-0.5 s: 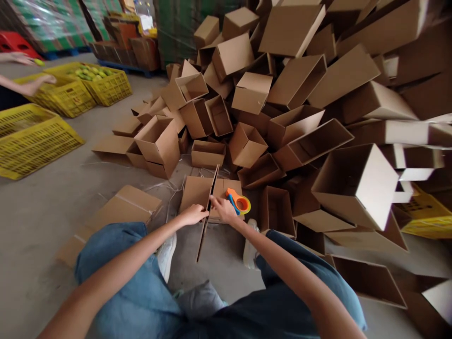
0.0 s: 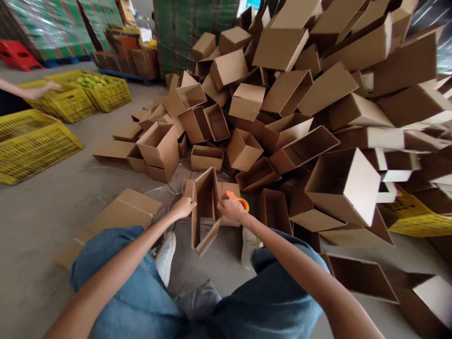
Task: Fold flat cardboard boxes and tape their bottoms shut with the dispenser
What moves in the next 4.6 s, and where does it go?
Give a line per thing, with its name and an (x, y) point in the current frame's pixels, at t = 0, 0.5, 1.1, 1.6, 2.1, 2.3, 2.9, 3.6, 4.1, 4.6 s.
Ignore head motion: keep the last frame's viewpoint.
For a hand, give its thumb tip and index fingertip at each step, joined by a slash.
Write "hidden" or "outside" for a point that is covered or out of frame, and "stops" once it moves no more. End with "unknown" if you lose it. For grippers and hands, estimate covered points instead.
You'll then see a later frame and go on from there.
brown cardboard box: (206, 209) (205, 199) (210, 205) (211, 205) (209, 199) (209, 200) (209, 200) stops
right hand: (219, 207)/(219, 209) (222, 197)/(224, 198) (227, 192)/(230, 193) (239, 211)/(241, 220) (236, 196)/(235, 207) (236, 202)/(234, 208) (232, 203)/(231, 210) (231, 205)/(232, 215) (224, 207)/(228, 210) (219, 209)/(224, 208)

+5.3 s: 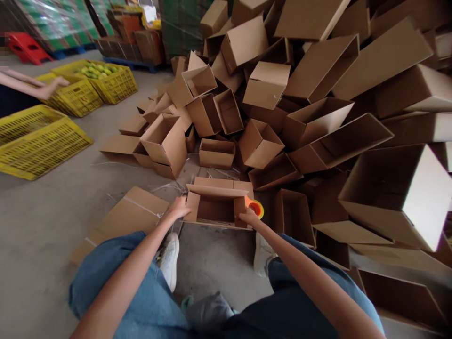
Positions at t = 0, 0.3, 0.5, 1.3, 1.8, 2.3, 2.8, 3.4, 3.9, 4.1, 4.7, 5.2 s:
left hand: (190, 211)/(190, 204) (190, 210)/(190, 204) (193, 206)/(190, 202) (192, 200)/(195, 206) (189, 229)/(190, 219) (197, 219)/(188, 220) (199, 216)/(188, 220) (189, 206)/(181, 202) (190, 206)/(184, 204) (190, 205)/(184, 205) (192, 206)/(186, 205) (191, 207)/(187, 205)
right hand: (235, 218)/(237, 214) (235, 217)/(238, 212) (235, 217)/(243, 205) (220, 218)/(224, 216) (217, 221)/(224, 221) (217, 218)/(226, 220) (218, 212)/(226, 217) (219, 205)/(221, 208) (219, 208)/(222, 199) (210, 218)/(216, 193) (207, 223)/(203, 191) (208, 224)/(204, 196)

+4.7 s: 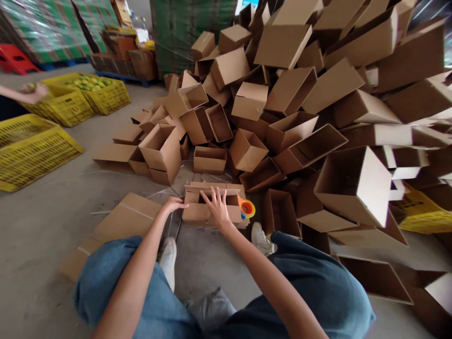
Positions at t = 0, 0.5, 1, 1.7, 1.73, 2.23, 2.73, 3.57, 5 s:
right hand: (206, 221)/(201, 191) (206, 221)/(202, 195) (207, 219)/(206, 202) (210, 201)/(207, 203) (210, 200)/(207, 203) (209, 199)/(207, 201) (210, 200)/(207, 200) (209, 203)/(209, 201) (231, 203)/(235, 209)

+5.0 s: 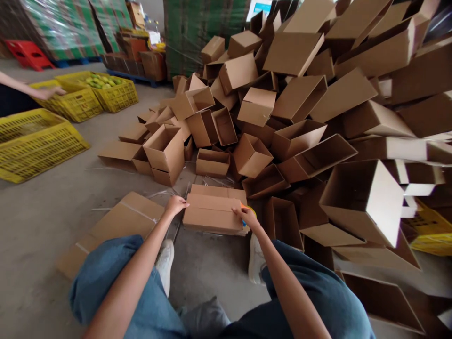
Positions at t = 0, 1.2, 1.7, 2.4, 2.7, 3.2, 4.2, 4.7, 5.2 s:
orange and blue tape dispenser: (246, 215) (246, 215) (246, 215) (246, 215) (246, 215) (246, 215) (246, 215) (252, 208) (254, 204)
right hand: (232, 208)/(236, 215) (232, 208)/(238, 212) (232, 208)/(236, 212) (232, 213)/(237, 213) (233, 212)/(238, 213) (232, 211)/(239, 208) (239, 211)/(243, 211) (246, 209)/(247, 210) (250, 209)/(251, 210)

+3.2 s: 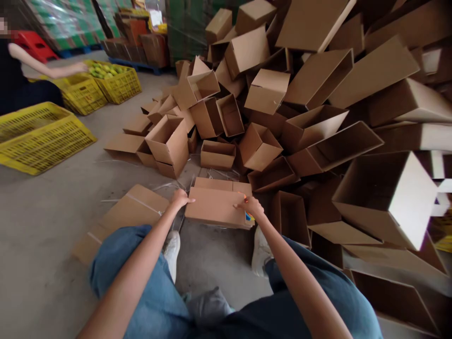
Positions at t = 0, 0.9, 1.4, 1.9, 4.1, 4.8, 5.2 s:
brown cardboard box: (215, 205) (221, 206) (221, 206) (222, 203) stops
orange and blue tape dispenser: (249, 218) (249, 218) (256, 208) (258, 202) hidden (303, 267) (296, 264)
left hand: (195, 202)/(187, 204) (199, 199)/(192, 203) (206, 200)/(196, 199) (206, 194)/(196, 196) (229, 220)/(237, 248) (231, 226)/(234, 249) (231, 225)/(235, 246)
right hand: (236, 207)/(244, 204) (244, 206)/(248, 206) (251, 205)/(252, 206) (255, 205)/(256, 205) unknown

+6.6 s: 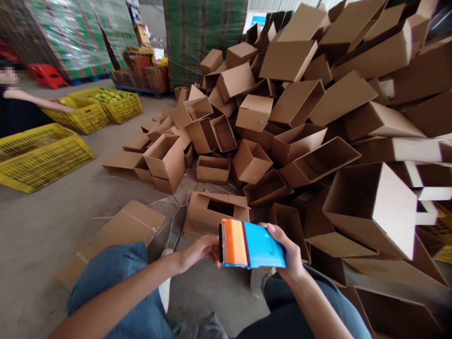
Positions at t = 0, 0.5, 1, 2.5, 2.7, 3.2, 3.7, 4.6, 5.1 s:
orange and blue tape dispenser: (251, 245) (251, 246) (247, 248) (252, 238) (251, 237) (247, 237) (247, 239) (250, 236) (259, 233)
left hand: (220, 235)/(227, 256) (221, 235)/(229, 258) (226, 236)/(231, 265) (224, 244)/(220, 259) (226, 248)/(218, 257) (225, 250)/(216, 256) (226, 252)/(215, 258) (222, 251)/(213, 257) (222, 246)/(220, 258)
right hand: (267, 223)/(259, 227) (268, 224)/(260, 227) (264, 226)/(263, 233) (272, 222)/(262, 225) (272, 220)/(262, 224) (268, 221)/(261, 224) (267, 222)/(260, 225) (269, 219)/(261, 226) (279, 213)/(273, 226)

